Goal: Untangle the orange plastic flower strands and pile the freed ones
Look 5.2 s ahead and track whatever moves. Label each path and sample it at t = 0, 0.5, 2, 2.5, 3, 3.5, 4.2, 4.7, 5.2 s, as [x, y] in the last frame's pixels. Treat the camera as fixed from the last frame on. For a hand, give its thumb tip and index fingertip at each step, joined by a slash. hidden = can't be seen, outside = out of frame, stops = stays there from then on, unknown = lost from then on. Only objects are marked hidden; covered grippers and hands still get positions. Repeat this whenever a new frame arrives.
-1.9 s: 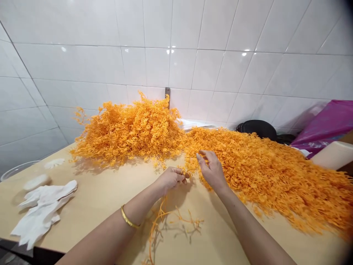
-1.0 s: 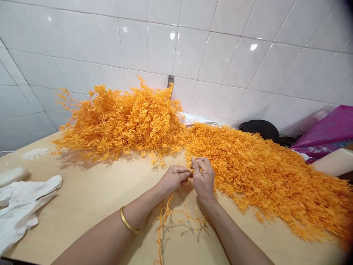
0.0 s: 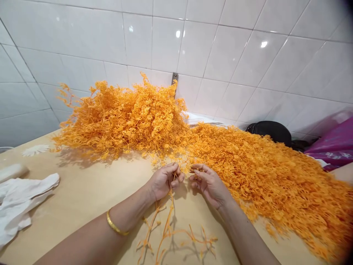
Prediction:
left hand: [179, 164]/[178, 172] [188, 170]/[186, 178] [185, 167]/[182, 176] [181, 168]/[182, 172] [177, 163]/[178, 165] [184, 169]/[181, 176] [188, 177]/[188, 182] [191, 177]/[184, 183] [188, 176]/[184, 179]
right hand: [195, 171]/[195, 168] [190, 167]/[188, 172] [191, 164]/[190, 165] [182, 180]/[184, 186] [195, 171]/[193, 169] [193, 165]/[195, 175] [206, 162]/[206, 159] [191, 170]/[191, 174] [193, 168]/[192, 171]

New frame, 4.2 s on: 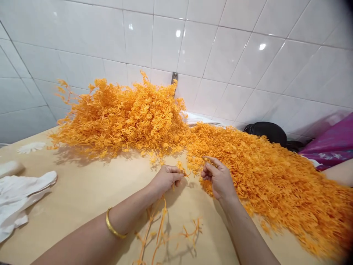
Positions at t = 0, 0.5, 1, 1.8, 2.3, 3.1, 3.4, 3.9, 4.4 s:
nearly bare orange plastic stem: [163, 218] [165, 219] [171, 220] [170, 218] [173, 225] [168, 240] [172, 231] [170, 231] [177, 239]
left hand: [187, 176]/[186, 180] [190, 176]/[183, 181] [187, 174]/[182, 177] [186, 175]/[183, 177] [195, 182]/[188, 189] [195, 182]/[190, 196] [188, 173]/[187, 182] [187, 173]/[188, 181] [196, 165]/[197, 173]
right hand: [205, 161]/[205, 158] [190, 168]/[189, 173] [191, 166]/[191, 170] [189, 168]/[188, 173] [215, 158]/[216, 159] [229, 155]/[225, 160] [214, 165]/[218, 158] [238, 241]/[234, 242] [241, 231]/[230, 219]

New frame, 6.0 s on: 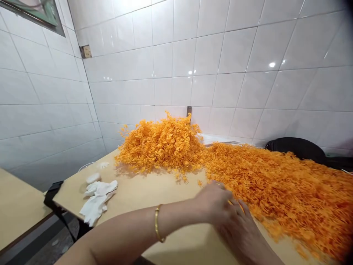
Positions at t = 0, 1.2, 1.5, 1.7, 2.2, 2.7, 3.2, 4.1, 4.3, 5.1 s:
tangled bundle of orange plastic flower strands: [161, 146] [161, 146] [161, 146] [169, 146] [170, 145] [166, 146] [162, 148] [153, 150] [155, 151] [156, 148]
left hand: [242, 212]/[236, 212] [173, 127]/[175, 129] [163, 114]/[161, 109] [145, 136]/[143, 133] [152, 128]/[152, 122] [181, 129]/[179, 127] [179, 153]/[183, 153] [186, 166]/[189, 161] [187, 164]/[189, 159] [180, 158]/[183, 147]
right hand: [217, 216]/[212, 203] [223, 174]/[221, 172] [223, 175]/[222, 172] [223, 176]/[221, 173] [223, 176]/[221, 173] [222, 174]/[221, 171] [222, 174]/[220, 172] [186, 117]/[188, 114] [180, 118]/[183, 121] [187, 132]/[187, 137]

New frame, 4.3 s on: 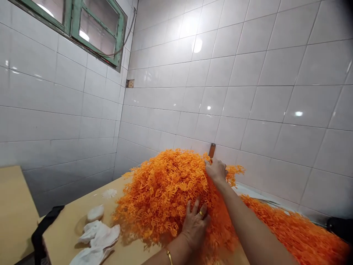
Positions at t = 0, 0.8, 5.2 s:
tangled bundle of orange plastic flower strands: [172, 196] [176, 194] [178, 190]
left hand: [208, 225]/[210, 216] [204, 217]/[209, 200] [223, 262]/[221, 251]
right hand: [206, 159]/[209, 162] [214, 180]/[213, 186] unknown

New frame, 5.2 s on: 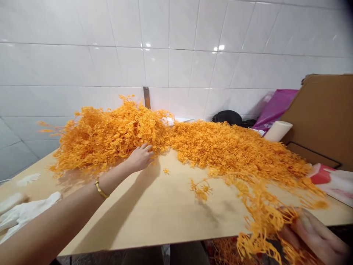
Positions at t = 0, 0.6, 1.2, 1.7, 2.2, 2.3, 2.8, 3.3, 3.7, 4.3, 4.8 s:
leafy orange plastic flower strand: [256, 210] [169, 196] [173, 195] [175, 185] [182, 188] [188, 187] [172, 189] [158, 184] [172, 180] [165, 181] [167, 181]
left hand: [156, 160]/[157, 156] [162, 182]/[159, 185] [183, 168]/[181, 168] [173, 158]/[169, 158] [176, 158]/[173, 160] [173, 162]/[171, 163] [145, 155]/[144, 155] [148, 150]/[148, 150] [167, 155]/[165, 156] [166, 154]/[166, 155] [168, 157]/[165, 162]
right hand: [287, 217]/[281, 208] [201, 185]/[201, 187] [196, 153]/[196, 149] [183, 161]/[180, 162] [203, 160]/[208, 157] [204, 159]/[209, 156] [189, 175]/[191, 179] [170, 165]/[169, 166] [181, 143]/[178, 147] [172, 151]/[173, 158] [176, 147]/[173, 151]

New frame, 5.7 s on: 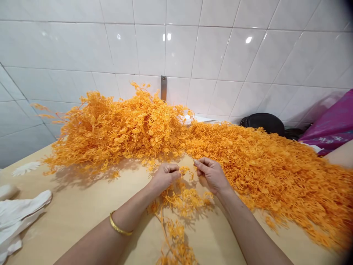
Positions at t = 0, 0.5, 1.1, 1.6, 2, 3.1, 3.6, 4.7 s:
leafy orange plastic flower strand: [178, 210] [179, 211] [180, 212] [180, 207] [178, 210] [182, 208] [184, 214] [187, 214]
left hand: [185, 173]/[177, 179] [184, 173]/[181, 179] [185, 171]/[181, 179] [177, 163]/[179, 165] [181, 167]/[179, 173] [170, 153]/[181, 162] [179, 162]/[180, 162] [187, 168]/[184, 174]
right hand: [193, 161]/[196, 168] [202, 156]/[199, 154] [218, 150]/[219, 154] [192, 167]/[195, 160] [202, 155]/[204, 161] [206, 158]/[207, 153] [185, 174]/[178, 171] [211, 154]/[212, 158]

